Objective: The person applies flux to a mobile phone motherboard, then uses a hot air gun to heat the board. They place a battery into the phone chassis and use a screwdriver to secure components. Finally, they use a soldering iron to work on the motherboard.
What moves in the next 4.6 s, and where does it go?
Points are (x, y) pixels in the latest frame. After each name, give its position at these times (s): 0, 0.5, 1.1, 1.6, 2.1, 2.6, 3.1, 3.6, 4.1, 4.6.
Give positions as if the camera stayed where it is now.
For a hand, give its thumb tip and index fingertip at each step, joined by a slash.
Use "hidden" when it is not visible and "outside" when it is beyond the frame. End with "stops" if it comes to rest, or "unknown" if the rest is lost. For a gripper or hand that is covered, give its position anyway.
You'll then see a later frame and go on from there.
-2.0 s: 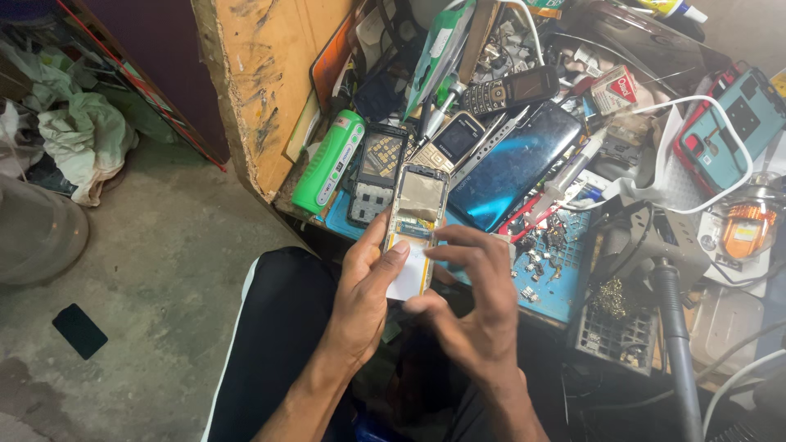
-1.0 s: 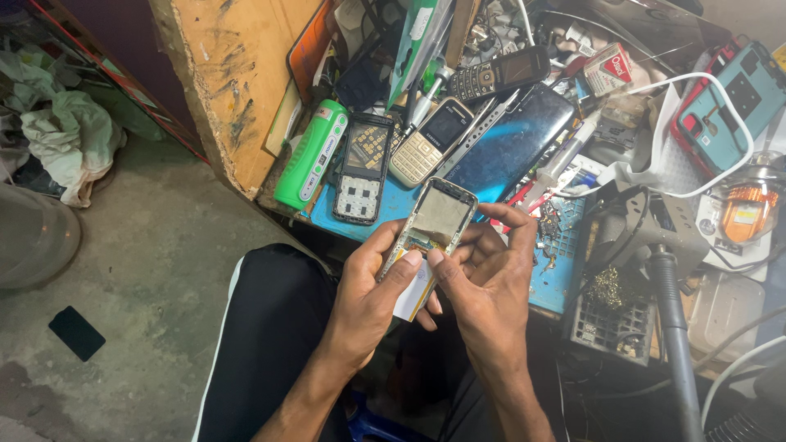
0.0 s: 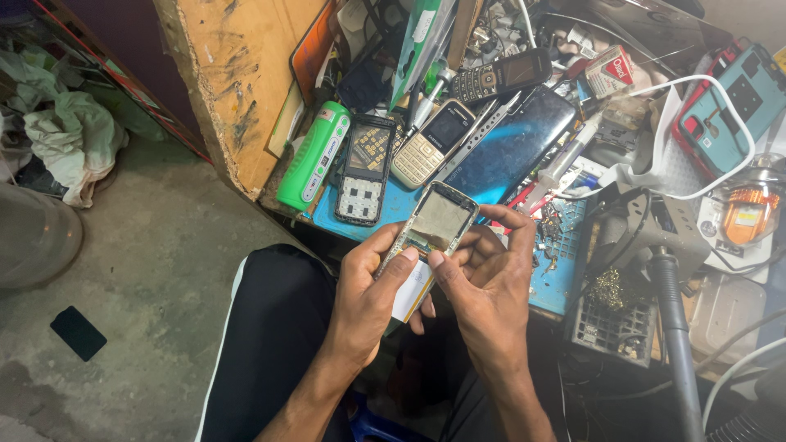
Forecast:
opened phone chassis with motherboard: (429, 237) (414, 232) (410, 238) (407, 237) (404, 220) (424, 230) (437, 245) (424, 227) (417, 245) (423, 246)
white yellow-edged phone display panel: (411, 291) (396, 288) (389, 295) (385, 294) (385, 280) (393, 288) (395, 297) (397, 283) (391, 286) (403, 281)
flux syringe: (562, 160) (562, 160) (562, 160) (546, 188) (442, 250) (440, 287) (468, 285) (512, 236) (513, 249) (483, 252)
left hand: (415, 248)/(434, 232) (403, 249)/(407, 222) (398, 254)/(404, 230) (390, 253)/(401, 227) (378, 233)/(412, 209) (394, 247)/(419, 226) (393, 248)/(411, 223) (392, 239)/(401, 205) (388, 242)/(393, 218) (385, 242)/(379, 229)
right hand: (436, 255)/(481, 209) (446, 257)/(478, 217) (503, 225)/(524, 185) (518, 223)/(518, 212) (442, 305)/(450, 305) (417, 328)/(441, 261) (456, 341)/(465, 266) (489, 331)/(510, 255) (487, 334)/(511, 262) (441, 337)/(476, 268)

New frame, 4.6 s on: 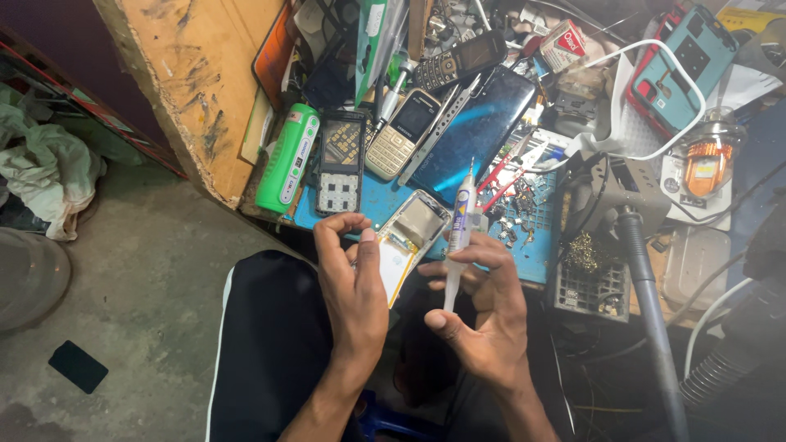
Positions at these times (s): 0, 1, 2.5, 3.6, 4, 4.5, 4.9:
white yellow-edged phone display panel: (389, 273) (379, 267) (370, 267) stops
flux syringe: (459, 233) (460, 248) (464, 271) (458, 273) stops
left hand: (367, 236)/(361, 224) (409, 277)/(375, 231) (396, 274)/(368, 233) stops
right hand: (429, 320)/(457, 251) (495, 319)/(468, 251) (550, 296)/(477, 302) (539, 306)/(473, 312) stops

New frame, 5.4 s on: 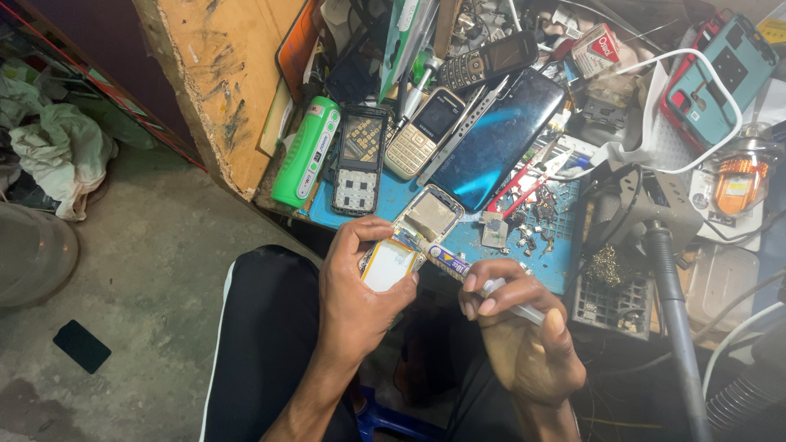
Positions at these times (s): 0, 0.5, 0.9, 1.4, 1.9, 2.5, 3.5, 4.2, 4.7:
flux syringe: (476, 279) (475, 280) (473, 280) (474, 279) (480, 276) (479, 279) (483, 282) (487, 286) (491, 288)
right hand: (562, 317)/(490, 320) (556, 320)/(485, 319) (555, 320)/(486, 319) (556, 317)/(487, 319) (561, 320)/(494, 322) (562, 318)/(496, 322) (568, 324)/(500, 330) (576, 325)/(506, 329) (581, 330)/(509, 335)

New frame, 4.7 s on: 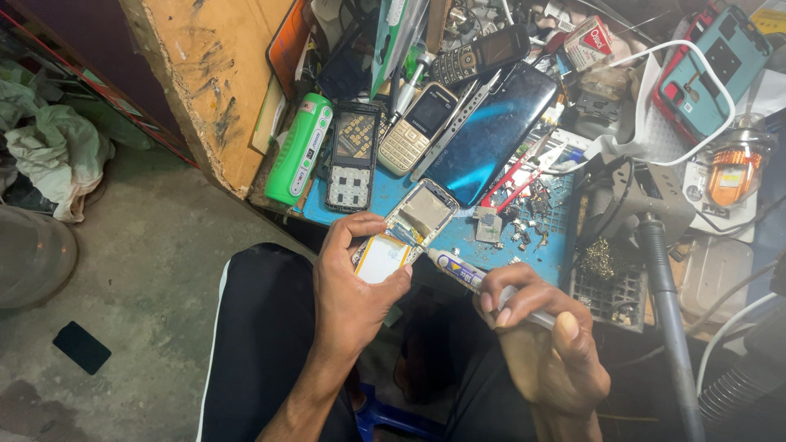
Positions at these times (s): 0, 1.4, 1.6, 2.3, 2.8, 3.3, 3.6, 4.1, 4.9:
flux syringe: (486, 285) (479, 278) (484, 281) (479, 275) (479, 272) (487, 279) (493, 282) (485, 232) (544, 142)
right hand: (577, 326)/(505, 332) (568, 317)/(500, 324) (576, 319)/(506, 326) (571, 313)/(502, 318) (572, 312)/(503, 314) (585, 316)/(514, 323) (592, 324)/(518, 328) (451, 294)/(460, 241) (477, 213)/(483, 174)

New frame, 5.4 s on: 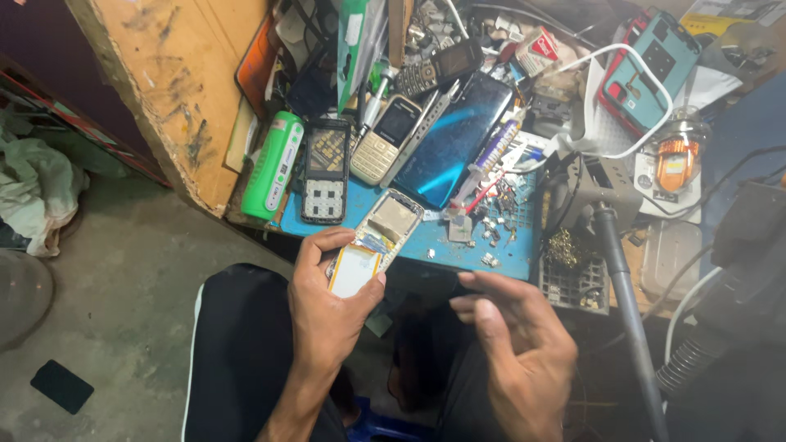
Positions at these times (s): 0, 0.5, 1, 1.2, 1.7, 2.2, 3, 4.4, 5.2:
white yellow-edged phone display panel: (352, 271) (353, 275) (349, 273) (349, 274) (342, 270) (346, 273) (346, 271) (344, 269) (308, 279)
soldering iron: (618, 269) (618, 269) (618, 269) (618, 269) (618, 269) (618, 270) (625, 288) (436, 233) (411, 237)
left hand: (381, 277)/(350, 239) (381, 280)/(349, 240) (380, 277)/(348, 239) (382, 278)/(350, 239) (374, 274)/(342, 235) (378, 275)/(346, 238) (378, 274)/(348, 236) (376, 270)/(344, 233) (340, 270)/(301, 238)
right hand: (483, 305)/(480, 277) (504, 344)/(507, 301) (448, 305)/(450, 268) (443, 288)/(446, 258) (464, 260)/(466, 231) (588, 328)/(629, 283) (629, 356)/(656, 331) (423, 247)/(432, 219) (401, 263)/(408, 230)

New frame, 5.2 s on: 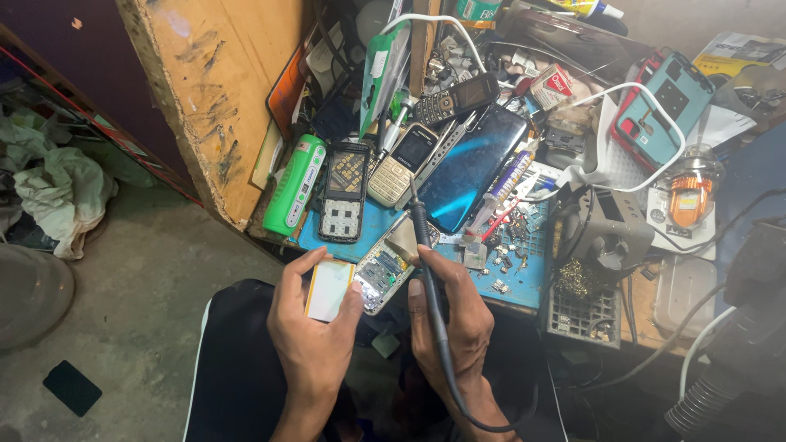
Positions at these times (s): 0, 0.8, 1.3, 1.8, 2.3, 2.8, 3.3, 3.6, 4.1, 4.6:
white yellow-edged phone display panel: (328, 291) (321, 293) (319, 272) (346, 196) (355, 189) (357, 204) stops
soldering iron: (426, 255) (422, 251) (430, 247) (439, 248) (446, 240) (463, 240) (461, 295) (467, 254) (475, 256) (494, 267)
small red and white box: (551, 87) (551, 87) (551, 87) (551, 87) (551, 87) (551, 87) (564, 71) (573, 60) (349, 212) (313, 252)
left hand: (357, 284)/(321, 251) (349, 284)/(317, 255) (348, 270)/(297, 227) (371, 202)/(328, 161) (380, 194)/(341, 151) (472, 142)/(466, 130) (561, 86)/(562, 44) (583, 78)/(566, 39) (360, 219)/(344, 179) (327, 270)/(307, 228)
right hand: (415, 280)/(424, 249) (411, 283)/(422, 252) (418, 282)/(429, 248) (422, 281)/(435, 246) (426, 276)/(441, 241) (436, 272)/(457, 238) (458, 288)/(469, 253) (439, 274)/(463, 248) (457, 268)/(467, 250) (509, 272)/(504, 254)

